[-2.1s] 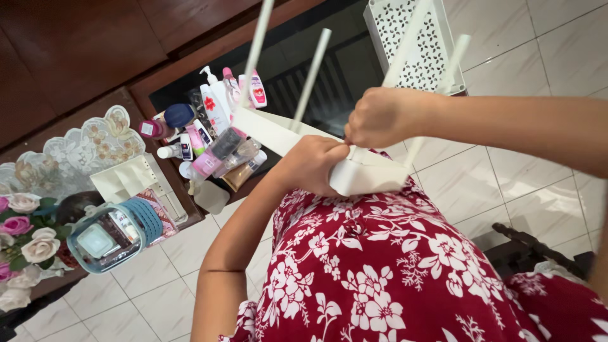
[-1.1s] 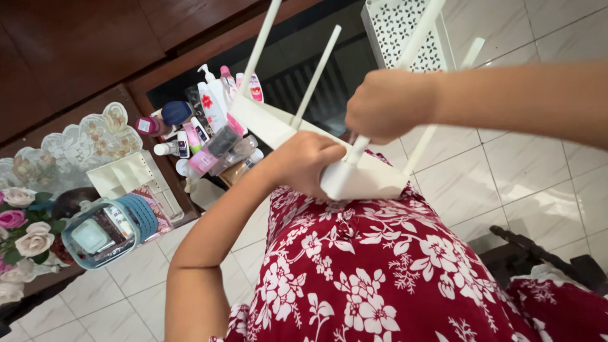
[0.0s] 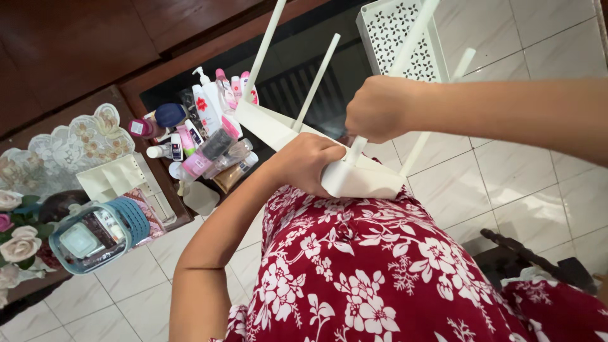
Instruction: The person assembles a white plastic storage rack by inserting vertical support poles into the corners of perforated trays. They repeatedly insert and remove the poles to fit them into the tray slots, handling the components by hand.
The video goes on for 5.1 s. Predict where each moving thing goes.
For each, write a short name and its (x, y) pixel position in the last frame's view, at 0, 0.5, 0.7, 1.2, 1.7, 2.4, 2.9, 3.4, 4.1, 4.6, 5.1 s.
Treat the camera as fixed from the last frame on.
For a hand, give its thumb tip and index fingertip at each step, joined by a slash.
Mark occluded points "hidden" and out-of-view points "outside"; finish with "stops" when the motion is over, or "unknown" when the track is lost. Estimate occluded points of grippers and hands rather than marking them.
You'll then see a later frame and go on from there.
white perforated plastic tray: (321, 152) (330, 158) (326, 155) (329, 159) (328, 163) (345, 175) (325, 162) (333, 167) (330, 166) (331, 163) (342, 166)
white plastic support pole: (394, 74) (380, 67) (392, 76) (378, 84) (368, 81) (336, 77) (391, 83) (359, 80) (396, 87) (379, 89) hidden
white plastic support pole: (437, 109) (446, 99) (448, 108) (447, 104) (438, 104) (464, 95) (450, 109) (445, 98) (451, 116) (448, 105) (439, 93)
white plastic support pole: (317, 82) (326, 87) (328, 84) (330, 85) (322, 91) (351, 101) (323, 86) (329, 95) (332, 94) (328, 88) (338, 91)
left hand: (340, 194)/(334, 164) (340, 192)/(344, 155) (343, 193)/(338, 162) (336, 194)/(328, 163) (330, 196)/(321, 167) (316, 201)/(319, 162) (334, 207)/(327, 171) (329, 198)/(316, 169) (338, 208)/(334, 172) (337, 201)/(328, 168) (326, 194)/(312, 167)
right hand: (373, 133)/(378, 127) (334, 119)/(355, 116) (377, 149)/(367, 129) (363, 140)/(360, 135) (370, 135)/(359, 133) (333, 116)/(325, 107) (376, 137)/(343, 126) (352, 124)/(345, 114) (379, 147)/(375, 140) (381, 141)/(372, 139) (469, 77)/(469, 63)

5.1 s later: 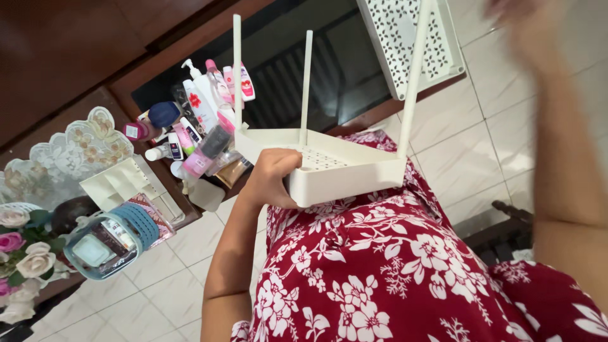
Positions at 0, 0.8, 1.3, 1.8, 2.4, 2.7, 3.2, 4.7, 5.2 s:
white perforated plastic tray: (321, 166) (346, 142) outside outside outside outside outside outside outside
white plastic support pole: (414, 76) (462, 87) outside outside outside outside outside outside outside
white plastic support pole: (306, 87) (356, 65) outside outside outside outside outside outside outside
left hand: (309, 196)/(290, 172) (330, 172)/(321, 143) outside outside outside outside outside outside outside
right hand: (458, 37)/(457, 21) (401, 139)/(398, 136) outside outside outside outside outside outside outside

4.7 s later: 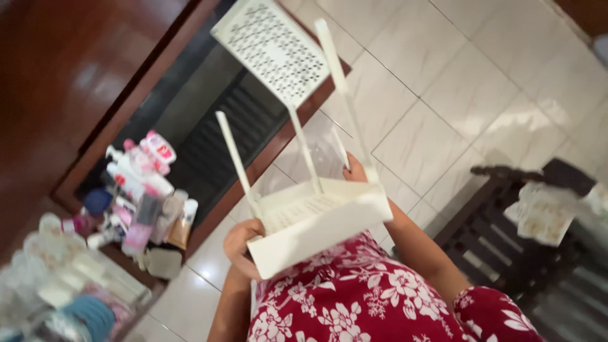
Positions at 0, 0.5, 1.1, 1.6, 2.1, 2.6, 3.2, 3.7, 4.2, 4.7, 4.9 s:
white perforated plastic tray: (315, 223) (241, 222) (221, 178) (227, 170) (216, 182) (167, 242) (161, 237) (153, 236) (139, 241) (164, 241) (170, 232)
white plastic support pole: (343, 155) (304, 126) (264, 76) (255, 72) hidden hidden hidden hidden hidden hidden hidden
white plastic support pole: (346, 100) (223, 98) (216, 56) (223, 55) (205, 45) (176, 106) (284, 154) (272, 135) (234, 132) (243, 121) (243, 120)
white plastic support pole: (305, 147) (204, 156) (178, 106) (189, 107) (207, 103) (142, 173) (169, 187) (224, 195) hidden hidden hidden
left hand: (276, 249)/(255, 245) (220, 253)/(194, 259) (194, 219)/(171, 219) (220, 212)/(181, 210) (183, 225)/(156, 214) (130, 281)/(77, 278) (253, 283)/(211, 247) (237, 276)/(211, 239) (234, 257)/(192, 236) (252, 255)/(214, 235) (254, 244)/(217, 230)
right hand: (340, 163)/(341, 147) (301, 122)/(298, 104) (287, 97)/(287, 84) (277, 89)/(275, 81) (245, 90)/(211, 104) (219, 170)/(212, 188) (270, 228)/(262, 209) (263, 197)/(252, 190) (202, 192)/(230, 180) (254, 188)/(257, 167) (260, 166)/(263, 150)

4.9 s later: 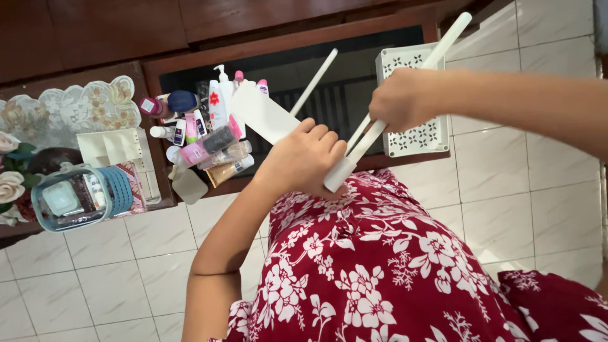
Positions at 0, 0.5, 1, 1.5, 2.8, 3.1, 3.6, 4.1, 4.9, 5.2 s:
white perforated plastic tray: (290, 133) (317, 138) (310, 128) (298, 125) (342, 146) (329, 142) (289, 132) (317, 119) (347, 108) (347, 109)
white plastic support pole: (409, 87) (411, 65) (455, 81) (423, 68) (458, 72) (471, 76) (455, 67) (423, 100) (405, 110) (406, 112)
white plastic support pole: hidden (429, 128) hidden hidden (457, 137) (424, 106) (382, 68) (401, 59) (430, 50) (432, 46)
left hand: (344, 193)/(328, 157) (337, 188)/(324, 147) (357, 198)/(346, 155) (342, 189)/(325, 147) (355, 193)/(334, 156) (348, 186)/(324, 149) (301, 159)/(265, 145) (315, 146)/(283, 131) (337, 138)/(304, 123) (334, 136)/(302, 121)
right hand: (389, 135)/(401, 125) (345, 96)/(389, 96) (411, 146)/(430, 130) (362, 118)/(390, 106) (406, 70)/(451, 78) (427, 61)/(468, 75) (438, 71)/(439, 75) (422, 91)/(423, 83) (400, 94)/(404, 92) (414, 86)/(400, 91)

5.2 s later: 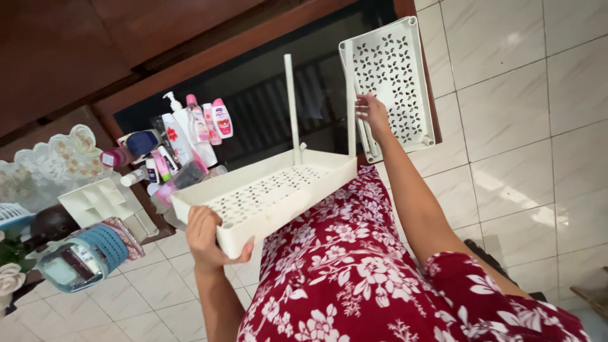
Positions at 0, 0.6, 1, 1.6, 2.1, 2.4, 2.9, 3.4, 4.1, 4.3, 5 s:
white perforated plastic tray: (266, 195) (259, 198) (261, 209) (226, 247) (213, 235) (224, 233) (233, 243) (251, 258) (229, 240) (277, 263) (213, 247)
white plastic support pole: (350, 100) (359, 114) (293, 155) (248, 196) (279, 193) (300, 170) (289, 193) (279, 188) (299, 191) (271, 209) (305, 182)
left hand: (253, 235)/(219, 227) (175, 216)/(171, 191) (238, 247)/(218, 218) (256, 284)/(225, 251) (281, 283)/(250, 250) (283, 282)/(256, 244) (276, 299)/(245, 263) (277, 295)/(248, 259) (280, 293)/(251, 263) (268, 283)/(254, 261) (280, 296)/(250, 266)
right hand: (369, 90)/(355, 94) (363, 114)/(358, 135) (290, 149)/(291, 167) (233, 217)/(238, 200) (285, 235)/(269, 218) (301, 212)/(306, 205) (259, 223)/(287, 219) (255, 215)/(275, 215) (274, 233)/(287, 231) (236, 249)/(263, 247) (295, 222)/(307, 213)

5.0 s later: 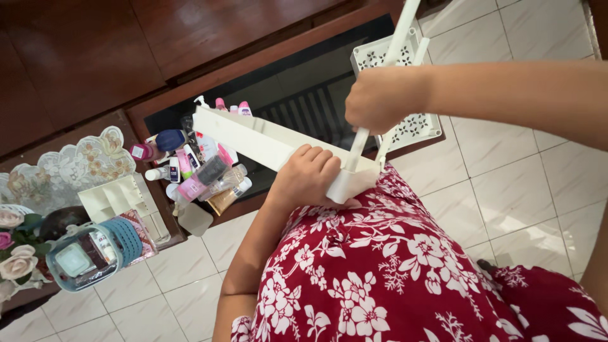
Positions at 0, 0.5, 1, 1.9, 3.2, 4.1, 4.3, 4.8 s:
white perforated plastic tray: (290, 152) (347, 173) (308, 156) (311, 155) (294, 145) (304, 149) (302, 144) (308, 150)
white plastic support pole: (384, 78) (366, 80) (401, 84) (383, 84) (394, 87) (382, 88) (394, 94) (385, 95)
left hand: (360, 206)/(328, 172) (343, 208)/(324, 175) (366, 204)/(339, 176) (366, 205)/(333, 174) (365, 203)/(340, 169) (358, 203)/(334, 167) (359, 206)/(338, 170) (356, 205)/(331, 170)
right hand: (370, 129)/(383, 116) (319, 123)/(356, 114) (390, 144)/(395, 128) (352, 133)/(368, 126) (391, 149)/(385, 130) (375, 151)/(369, 134) (377, 147)/(384, 141) (381, 138)/(367, 130)

